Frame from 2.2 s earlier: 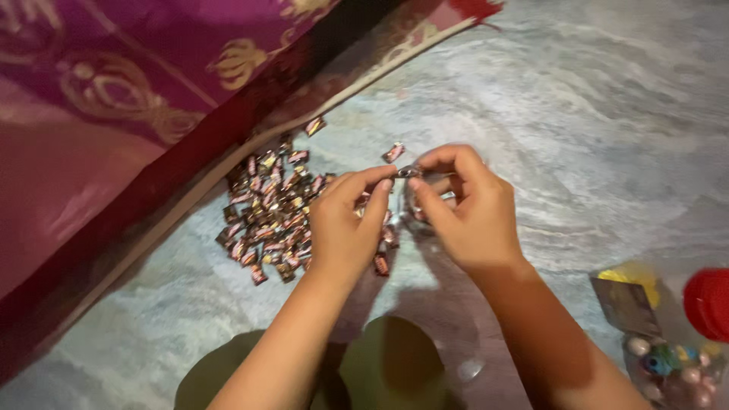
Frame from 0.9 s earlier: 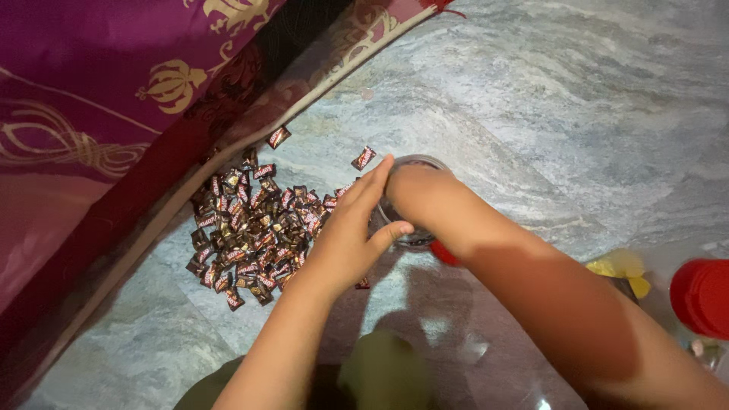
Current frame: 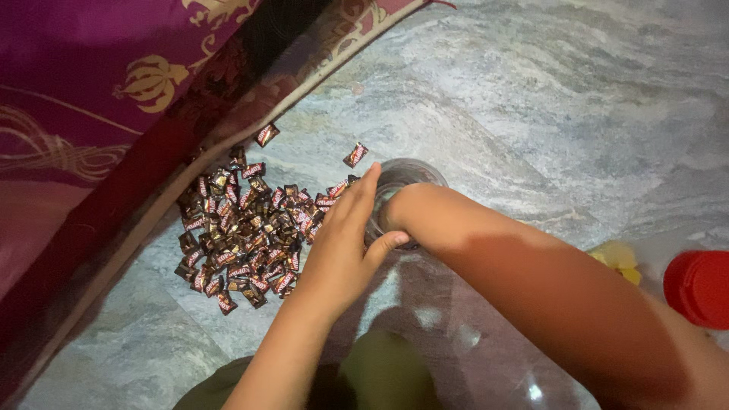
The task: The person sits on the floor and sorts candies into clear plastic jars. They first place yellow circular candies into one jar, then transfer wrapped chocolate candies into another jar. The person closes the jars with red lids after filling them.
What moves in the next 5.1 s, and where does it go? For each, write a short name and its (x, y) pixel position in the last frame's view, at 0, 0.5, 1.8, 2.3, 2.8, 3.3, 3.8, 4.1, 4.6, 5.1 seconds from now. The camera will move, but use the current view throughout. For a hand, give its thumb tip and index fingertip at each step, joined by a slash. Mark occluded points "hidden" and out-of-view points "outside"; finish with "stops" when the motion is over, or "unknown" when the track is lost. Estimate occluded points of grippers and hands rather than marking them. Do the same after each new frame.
brown and red wrapped candy: hidden hidden (356, 260) (330, 248) (300, 244) (401, 199) (403, 212) hidden hidden hidden
left hand: (407, 238)/(374, 165) (402, 238)/(371, 165) (349, 273)/(354, 261) (328, 260)/(322, 246) (313, 258)/(294, 232) (388, 213)/(386, 186) (411, 239)/(402, 198) (414, 249)/(393, 189) (418, 245)/(397, 186) (407, 238)/(387, 175)
right hand: (388, 236)/(391, 235) (389, 228)/(393, 225) (367, 258)/(362, 246) (338, 259)/(336, 236) (311, 262)/(306, 230) (426, 192)/(430, 163) (438, 213)/(414, 204) (420, 231)/(409, 225) (411, 240)/(406, 238) (415, 219)/(426, 229)

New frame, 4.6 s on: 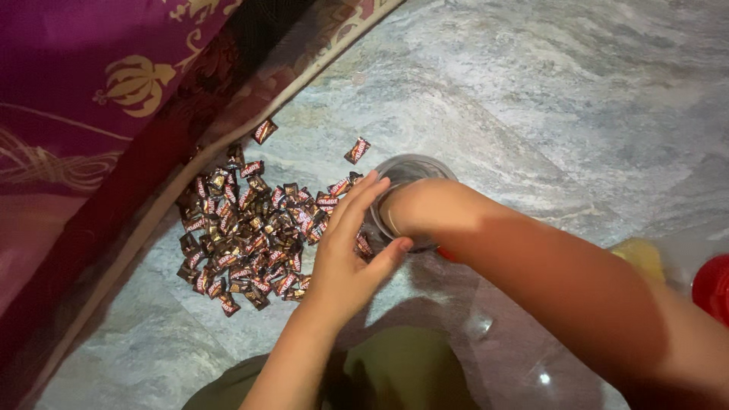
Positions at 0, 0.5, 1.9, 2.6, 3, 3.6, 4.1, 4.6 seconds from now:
brown and red wrapped candy: hidden hidden (345, 250) (297, 216) (352, 199) (419, 208) hidden hidden
left hand: (407, 245)/(384, 182) (394, 240)/(369, 172) (342, 261)/(338, 243) (302, 235)/(295, 230) (348, 227)/(342, 218) (406, 223)/(402, 198) (413, 247)/(403, 194) (416, 247)/(405, 195)
right hand: (407, 236)/(403, 233) (403, 218)/(416, 228) (356, 257)/(352, 238) (317, 239)/(313, 203) (372, 209)/(376, 173) (437, 201)/(434, 192) (422, 237)/(414, 228) (417, 234)/(417, 228)

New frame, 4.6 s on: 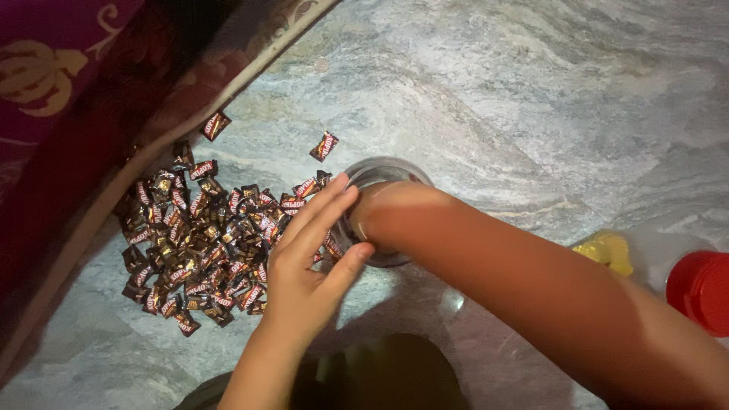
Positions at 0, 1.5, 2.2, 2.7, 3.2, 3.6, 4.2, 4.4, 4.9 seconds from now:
brown and red wrapped candy: hidden hidden (282, 238) (357, 226) (392, 206) hidden hidden hidden hidden
left hand: (368, 249)/(353, 192) (312, 249)/(327, 234) (262, 271)/(269, 239) (321, 298)/(317, 224) (406, 242)/(379, 167) (410, 250)/(384, 175) (415, 251)/(387, 176) (414, 245)/(386, 168) (296, 255)/(275, 189)
right hand: (373, 231)/(373, 224) (332, 269)/(323, 235) (289, 263)/(280, 237) (373, 259)/(368, 236) (403, 210)/(392, 199) (420, 238)/(418, 227) (413, 233)/(416, 226) (417, 225)/(422, 217) (290, 222)/(297, 208)

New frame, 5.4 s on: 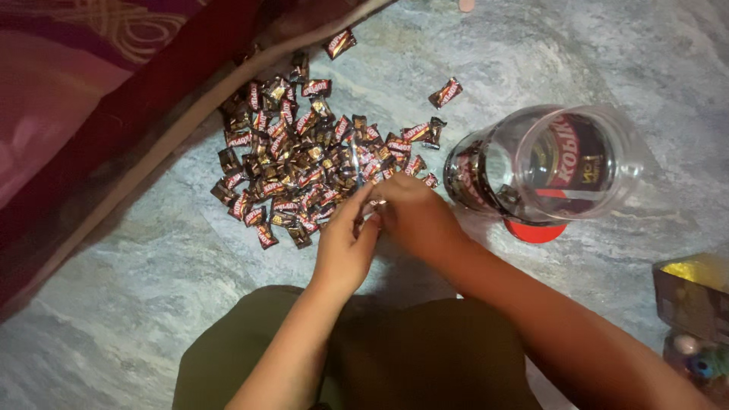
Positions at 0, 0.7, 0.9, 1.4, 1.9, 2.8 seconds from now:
brown and red wrapped candy: (377, 204) (382, 202) (375, 192) (461, 154) (645, 179) hidden
left hand: (373, 220)/(369, 185) (372, 224)/(373, 198) (356, 207)/(363, 180) (416, 183)/(425, 144) (569, 222)/(582, 128) (528, 231)/(534, 140)
right hand: (383, 213)/(377, 198) (383, 213)/(389, 198) (379, 204)/(383, 180) (454, 174)/(469, 130) (617, 183)/(613, 158) (485, 208)/(475, 188)

